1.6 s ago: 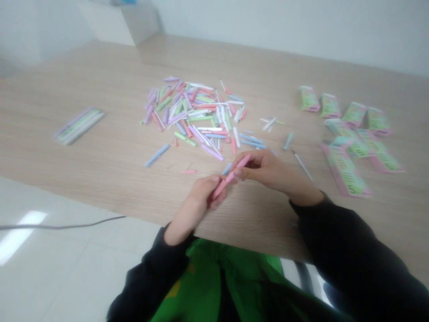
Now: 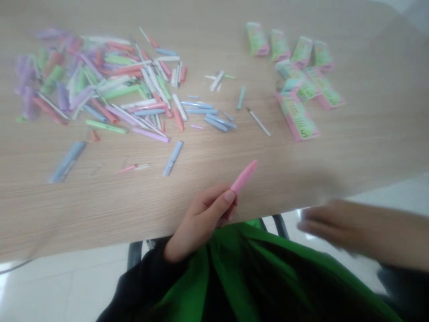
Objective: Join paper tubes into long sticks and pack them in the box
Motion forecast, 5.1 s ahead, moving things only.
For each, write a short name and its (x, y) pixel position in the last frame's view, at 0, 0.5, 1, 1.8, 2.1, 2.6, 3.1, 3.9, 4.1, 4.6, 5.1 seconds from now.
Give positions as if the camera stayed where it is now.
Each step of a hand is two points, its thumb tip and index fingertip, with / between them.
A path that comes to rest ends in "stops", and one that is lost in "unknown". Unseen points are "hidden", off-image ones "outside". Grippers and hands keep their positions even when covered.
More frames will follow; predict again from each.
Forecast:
pink pen barrel with white refill: (228, 199) (226, 210) (232, 218) (205, 181) (185, 167) (179, 164) (99, 159) (70, 162) (70, 162) (75, 161) (81, 160)
bright pink pen tube: (244, 176) (244, 181) (250, 192) (237, 130) (194, 93) (213, 70) (231, 103) stops
salmon pink pen tube: hidden hidden hidden hidden hidden hidden hidden (153, 105) (153, 103) (171, 102) (167, 103)
left hand: (236, 192)/(234, 215) (238, 193)/(232, 209) (244, 208)/(237, 218) (208, 181)/(208, 202) (186, 167)/(193, 189) (175, 163)/(189, 181) (102, 157)/(121, 173) (73, 159)/(98, 177) (69, 157)/(96, 172) (75, 157)/(102, 170) (81, 159)/(109, 171)

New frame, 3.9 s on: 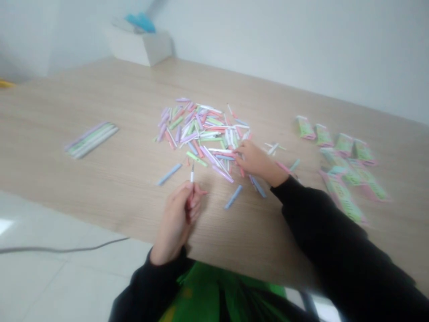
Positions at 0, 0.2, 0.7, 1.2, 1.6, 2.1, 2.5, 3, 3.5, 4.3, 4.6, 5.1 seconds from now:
pink pen barrel with white refill: (192, 182) (193, 182) (194, 183) (196, 182) (198, 183) (235, 203) (244, 211) (254, 228) (262, 222) (273, 219) (272, 222) (268, 235)
salmon pink pen tube: (228, 153) (228, 152) (240, 155) (239, 155) (237, 157) (286, 180) (278, 192) (288, 209) (296, 212) (310, 212) (299, 211) (297, 215)
left hand: (197, 182)/(199, 196) (196, 180)/(200, 193) (197, 181)/(202, 193) (199, 183)/(203, 194) (200, 183)/(204, 195) (237, 204)/(236, 218) (247, 210)/(246, 224) (267, 232)/(276, 238) (272, 229)/(273, 235) (281, 224)/(279, 229) (277, 212)/(275, 229) (277, 217)/(278, 241)
right hand: (237, 155)/(233, 158) (235, 154)/(234, 159) (247, 155)/(244, 156) (249, 160)/(246, 160) (241, 165)/(247, 172) (279, 179)/(279, 181) (271, 190)/(270, 195) (279, 210)/(278, 211) (287, 213)/(283, 216) (296, 212)/(294, 216) (296, 212)/(289, 214) (297, 217)/(293, 220)

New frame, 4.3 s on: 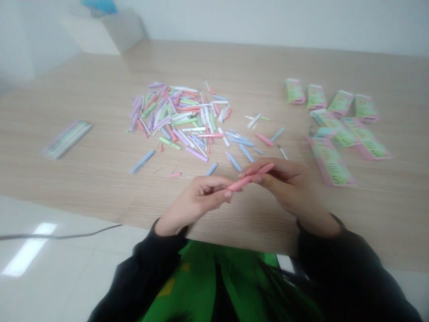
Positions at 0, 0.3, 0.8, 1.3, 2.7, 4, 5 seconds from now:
pink pen barrel with white refill: (231, 189) (226, 191) (219, 203) (214, 200) (226, 185) (219, 209) (70, 130)
salmon pink pen tube: (256, 174) (251, 176) (247, 180) (243, 182) (249, 175) (249, 182) (81, 120)
left hand: (236, 192)/(238, 198) (231, 181)/(236, 199) (232, 185)/(239, 209) (225, 181)/(230, 209) (234, 183)/(229, 193) (234, 193)/(244, 213) (78, 129)/(70, 127)
right hand: (245, 176)/(244, 181) (243, 177)/(241, 181) (241, 180)/(241, 186) (236, 183)/(235, 185) (241, 177)/(238, 182) (247, 178)/(243, 185) (232, 196)/(228, 204)

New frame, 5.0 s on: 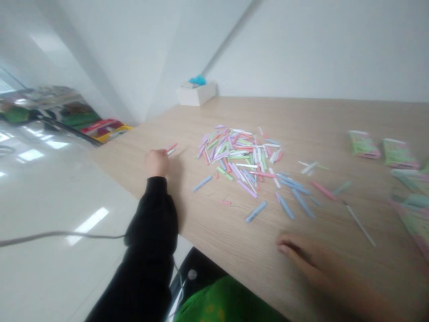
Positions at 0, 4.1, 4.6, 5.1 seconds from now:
bunch of assembled pastel pens: (168, 152) (161, 147) (152, 141) (152, 140)
left hand: (169, 152)/(165, 150) (167, 146)/(161, 145) (159, 143)/(150, 142) (160, 140)/(147, 132)

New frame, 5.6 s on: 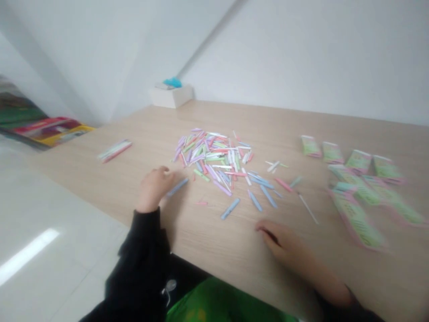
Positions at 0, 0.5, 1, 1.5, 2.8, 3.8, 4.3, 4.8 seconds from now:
blue pen barrel: (177, 188) (179, 177) (226, 199) (239, 201) (242, 206) (249, 214) (244, 203) (244, 199)
blue pen barrel: (230, 209) (230, 209) (230, 209) hidden (239, 224) (272, 211) (244, 224) (244, 224)
left hand: (175, 172)/(170, 171) (177, 180)/(175, 181) (227, 201)/(227, 207) (243, 203)/(243, 209) (248, 207)/(246, 217) (249, 214)/(250, 208) (244, 208)/(249, 212) (244, 204)/(246, 215)
right hand: (263, 230)/(254, 232) (267, 212)/(260, 213) (272, 191)/(266, 188) (268, 185)/(265, 186) (244, 210)/(245, 202) (278, 199)/(279, 194) (311, 220)/(293, 205) (322, 264)/(293, 257)

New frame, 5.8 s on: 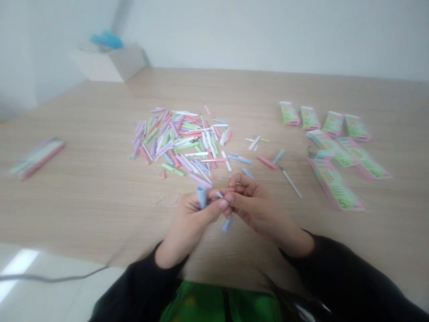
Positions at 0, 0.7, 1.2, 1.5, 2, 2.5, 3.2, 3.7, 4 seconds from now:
blue pen barrel: (202, 198) (51, 248) (96, 239) (163, 226) (191, 229) (193, 227) (212, 223) (201, 215) (206, 217)
small blue pen plunger: (221, 196) (90, 230) (137, 217) (195, 214) (223, 217) (226, 214) (234, 221) (244, 208) (246, 211)
left hand: (230, 200)/(229, 208) (82, 231)/(98, 234) (123, 223)/(140, 224) (185, 223)/(193, 236) (219, 226)/(223, 246) (220, 223)/(223, 238) (235, 232)/(225, 235) (212, 202)/(216, 220) (212, 204)/(225, 213)
right hand: (224, 198)/(230, 192) (163, 198)/(155, 199) (161, 184)/(153, 187) (209, 191)/(204, 190) (230, 208)/(227, 203) (231, 209)/(229, 207) (233, 225)/(229, 221) (241, 211)/(235, 201) (244, 214)/(240, 195)

